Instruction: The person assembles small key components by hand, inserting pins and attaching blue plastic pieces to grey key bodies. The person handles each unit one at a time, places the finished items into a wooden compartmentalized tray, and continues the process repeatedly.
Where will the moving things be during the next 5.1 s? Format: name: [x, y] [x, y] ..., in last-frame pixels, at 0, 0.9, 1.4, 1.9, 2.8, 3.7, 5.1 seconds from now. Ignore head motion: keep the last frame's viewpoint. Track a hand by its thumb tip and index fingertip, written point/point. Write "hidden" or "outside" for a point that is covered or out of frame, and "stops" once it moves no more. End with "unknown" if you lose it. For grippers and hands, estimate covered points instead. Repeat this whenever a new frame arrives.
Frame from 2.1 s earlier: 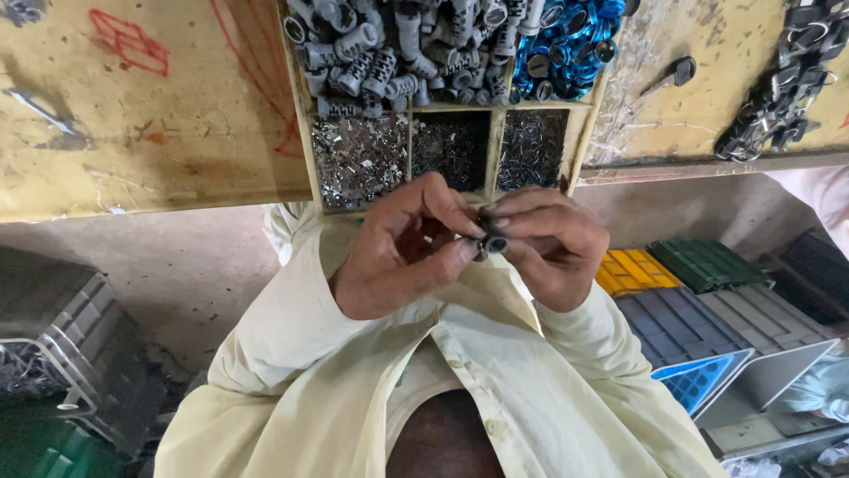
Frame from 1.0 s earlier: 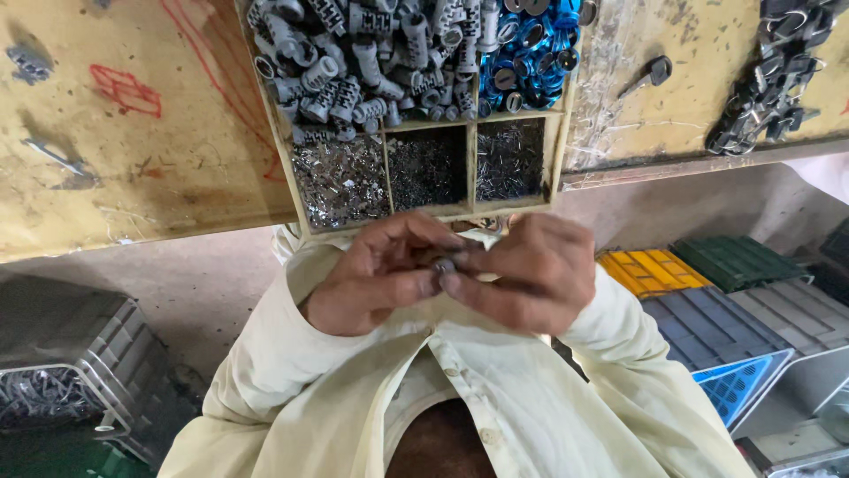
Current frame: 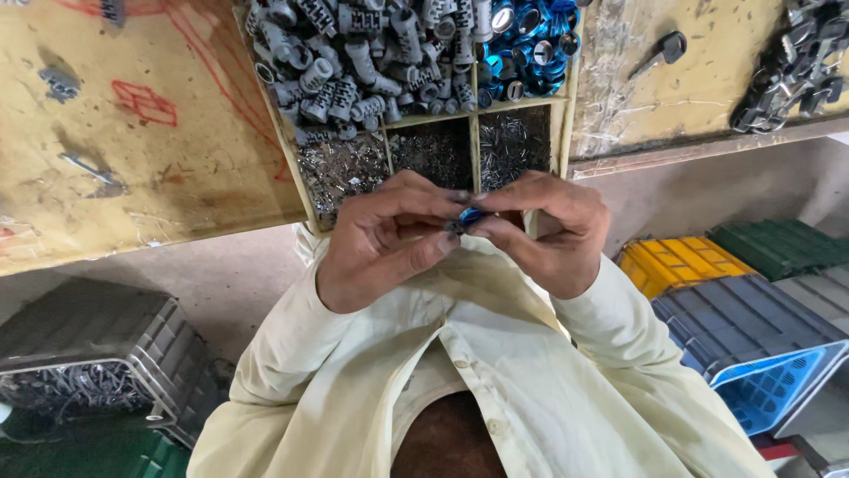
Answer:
grey lock cylinder: [454, 226] [473, 257] [477, 237] [440, 242] hidden hidden hidden
blue lock cap: [470, 215] [477, 263] [486, 238] [454, 242] hidden hidden hidden
black-headed key: [665, 50] [665, 50] [644, 112] [486, 217] hidden hidden hidden
tiny metal lock insert: hidden hidden hidden hidden hidden [365, 217] [438, 219]
left hand: [444, 241]/[459, 209] [467, 278]/[471, 253] [474, 255]/[486, 224] [442, 258]/[451, 229] [375, 246]/[359, 217] [360, 233]/[362, 212] [420, 233]/[427, 215]
right hand: [483, 226]/[491, 203] [487, 259]/[480, 249] [642, 106]/[677, 87] [516, 241]/[505, 229] [451, 152]/[460, 111] [433, 206]/[435, 182] [458, 228]/[464, 215]

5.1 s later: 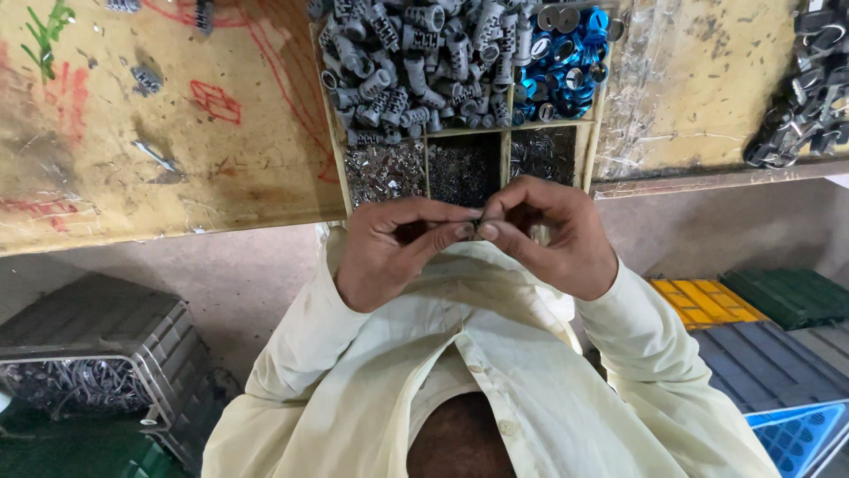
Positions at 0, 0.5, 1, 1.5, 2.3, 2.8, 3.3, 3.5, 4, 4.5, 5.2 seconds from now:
grey lock cylinder: hidden hidden hidden hidden hidden [488, 238] [459, 225] [463, 231] [452, 230] [488, 256] [486, 231]
tiny metal lock insert: [475, 224] [481, 231] [497, 200] [476, 209] [420, 209] [478, 220] hidden hidden hidden hidden hidden
left hand: [458, 235]/[465, 220] [470, 242]/[479, 225] [476, 204]/[491, 195] [462, 217]/[475, 211] [415, 218]/[414, 207] [463, 248]/[456, 236] [451, 243]/[434, 228] [451, 241]/[434, 229] [452, 244]/[432, 228] [472, 279]/[476, 245] [470, 250]/[488, 223]
right hand: [492, 235]/[498, 224] [530, 182]/[535, 173] [503, 212]/[519, 206] [485, 218]/[493, 223] [463, 97]/[468, 75] [501, 243]/[502, 222] [484, 228]/[477, 219] [483, 234]/[478, 217] [493, 243]/[477, 224] [479, 262]/[493, 259] [504, 230]/[518, 224]

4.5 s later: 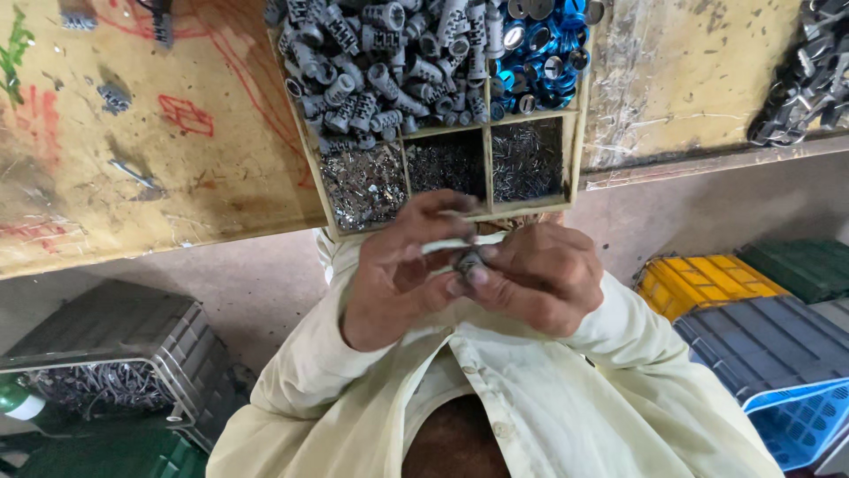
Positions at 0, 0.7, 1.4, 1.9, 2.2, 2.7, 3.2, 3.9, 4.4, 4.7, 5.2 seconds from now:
grey lock cylinder: [470, 263] [467, 235] [450, 253] [457, 256] [460, 242] [464, 222] [458, 285] [630, 50] stops
blue lock cap: hidden [475, 228] [457, 255] [465, 259] [471, 245] [477, 224] [465, 284] [637, 69] stops
pair of black keys on a ring: hidden hidden hidden hidden hidden [543, 229] [484, 291] [650, 96] stops
left hand: [457, 286]/[458, 251] [454, 254]/[472, 224] [459, 270]/[458, 238] [485, 273]/[493, 243] [487, 258]/[497, 231] [488, 245]/[499, 219] [473, 296]/[473, 263] [394, 223]/[384, 208] [406, 229]/[396, 216] [403, 233]/[401, 214] [396, 243]/[393, 228]
right hand: [463, 267]/[474, 267] [488, 231]/[499, 228] [486, 256]/[476, 215] [676, 59]/[701, 31] [762, 21]/outside [557, 245]/[591, 231] [510, 308]/[524, 305] [486, 193]/[481, 170] [461, 204]/[458, 188] [473, 211]/[471, 195] [492, 212]/[491, 198]

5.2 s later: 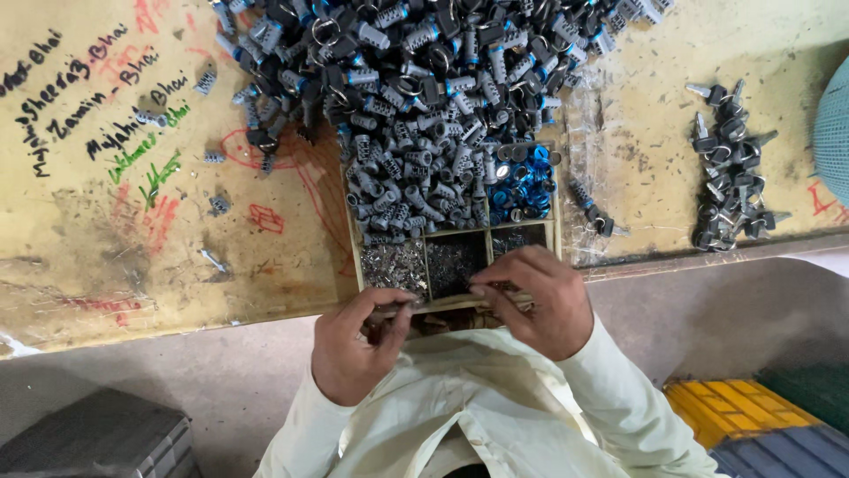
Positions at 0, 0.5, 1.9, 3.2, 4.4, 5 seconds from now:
grey lock cylinder: hidden hidden hidden hidden [441, 311] [458, 325]
tiny metal lock insert: [413, 303] [473, 295] [461, 312] [406, 313] hidden hidden
left hand: [409, 314]/[408, 301] [460, 301]/[463, 288] [453, 318]/[456, 309] [398, 318]/[402, 309] [433, 325]/[420, 312] [456, 338]/[452, 311]
right hand: [480, 291]/[478, 280] [486, 303]/[489, 291] [518, 279]/[517, 272] [422, 268]/[418, 254] [454, 308]/[450, 295] [450, 337]/[461, 317]

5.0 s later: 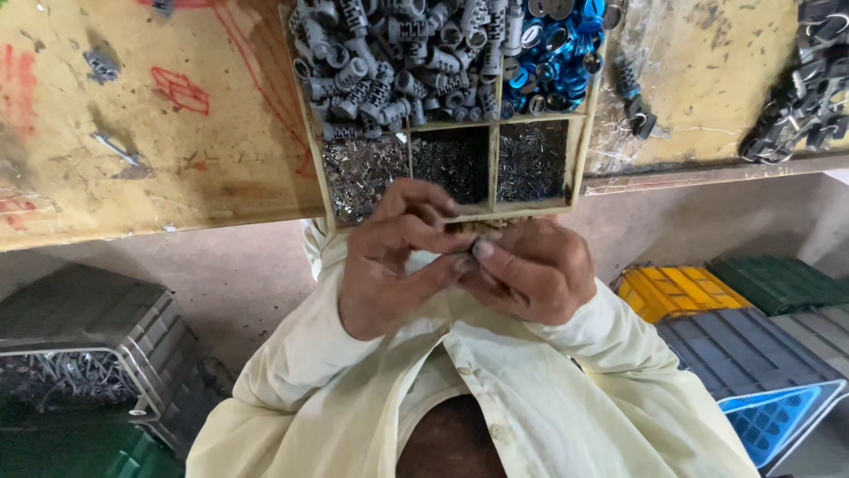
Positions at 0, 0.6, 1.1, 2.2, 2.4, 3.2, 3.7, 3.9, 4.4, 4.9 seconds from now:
grey lock cylinder: [627, 76] [627, 76] [627, 76] [437, 196] [417, 190] hidden hidden hidden hidden hidden
blue lock cap: [631, 92] [631, 92] [631, 92] [447, 207] [429, 200] hidden hidden hidden hidden hidden
pair of black keys on a ring: [641, 119] [641, 119] [641, 119] [469, 230] [450, 230] hidden hidden hidden hidden hidden
grey lock cylinder: [471, 250] [456, 219] [481, 260] [460, 253] [430, 250] hidden hidden hidden hidden hidden
blue lock cap: hidden [516, 174] [486, 267] [471, 251] [442, 251] hidden hidden hidden hidden hidden
tiny metal lock insert: hidden hidden hidden hidden hidden hidden hidden hidden [449, 196] [477, 210]
left hand: [466, 265]/[466, 232] [454, 248]/[461, 202] [479, 282]/[485, 245] [458, 258]/[462, 234] [433, 270]/[416, 238] [390, 233]/[372, 220] [388, 210]/[383, 190] [384, 235]/[379, 218] [430, 205]/[429, 177] [460, 220]/[470, 194]
right hand: [455, 259]/[477, 242] [523, 172]/[531, 157] [498, 261]/[476, 205] [485, 280]/[505, 241] [467, 262]/[474, 232] [458, 192]/[462, 172] [444, 190]/[445, 171] [449, 192]/[452, 178] [488, 200]/[491, 188] [496, 213]/[497, 206]

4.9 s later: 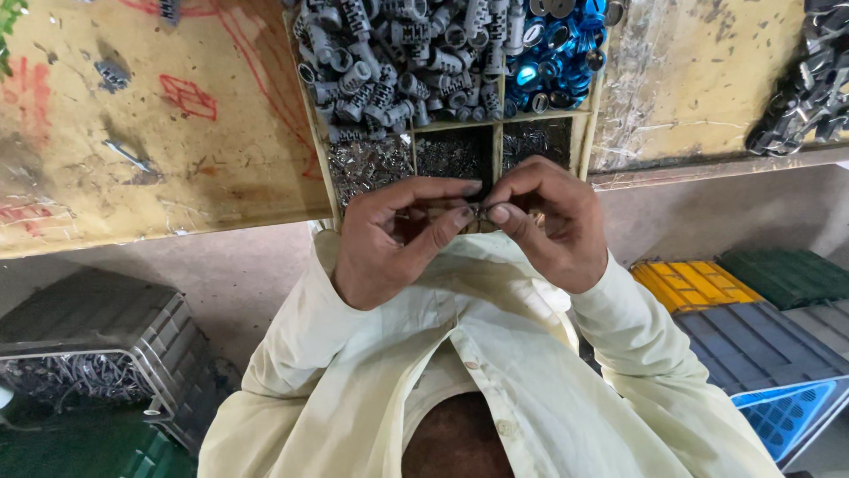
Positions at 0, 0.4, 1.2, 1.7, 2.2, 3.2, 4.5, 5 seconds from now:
tiny metal lock insert: [476, 208] [474, 211] [472, 212] [468, 229] [478, 222] [513, 202] [485, 207] [481, 211]
left hand: [459, 219]/[470, 193] [457, 219]/[465, 200] [457, 226]/[460, 206] [458, 240]/[461, 221] [472, 238]/[474, 220] [496, 215]/[510, 210] [468, 215]/[481, 207] [463, 220]/[475, 207]
right hand: [496, 211]/[497, 204] [489, 219]/[493, 206] [486, 217]/[498, 206] [536, 172]/[546, 166] [545, 174]/[551, 164] [515, 209]/[535, 208] [492, 213]/[510, 207] [493, 214]/[507, 206]

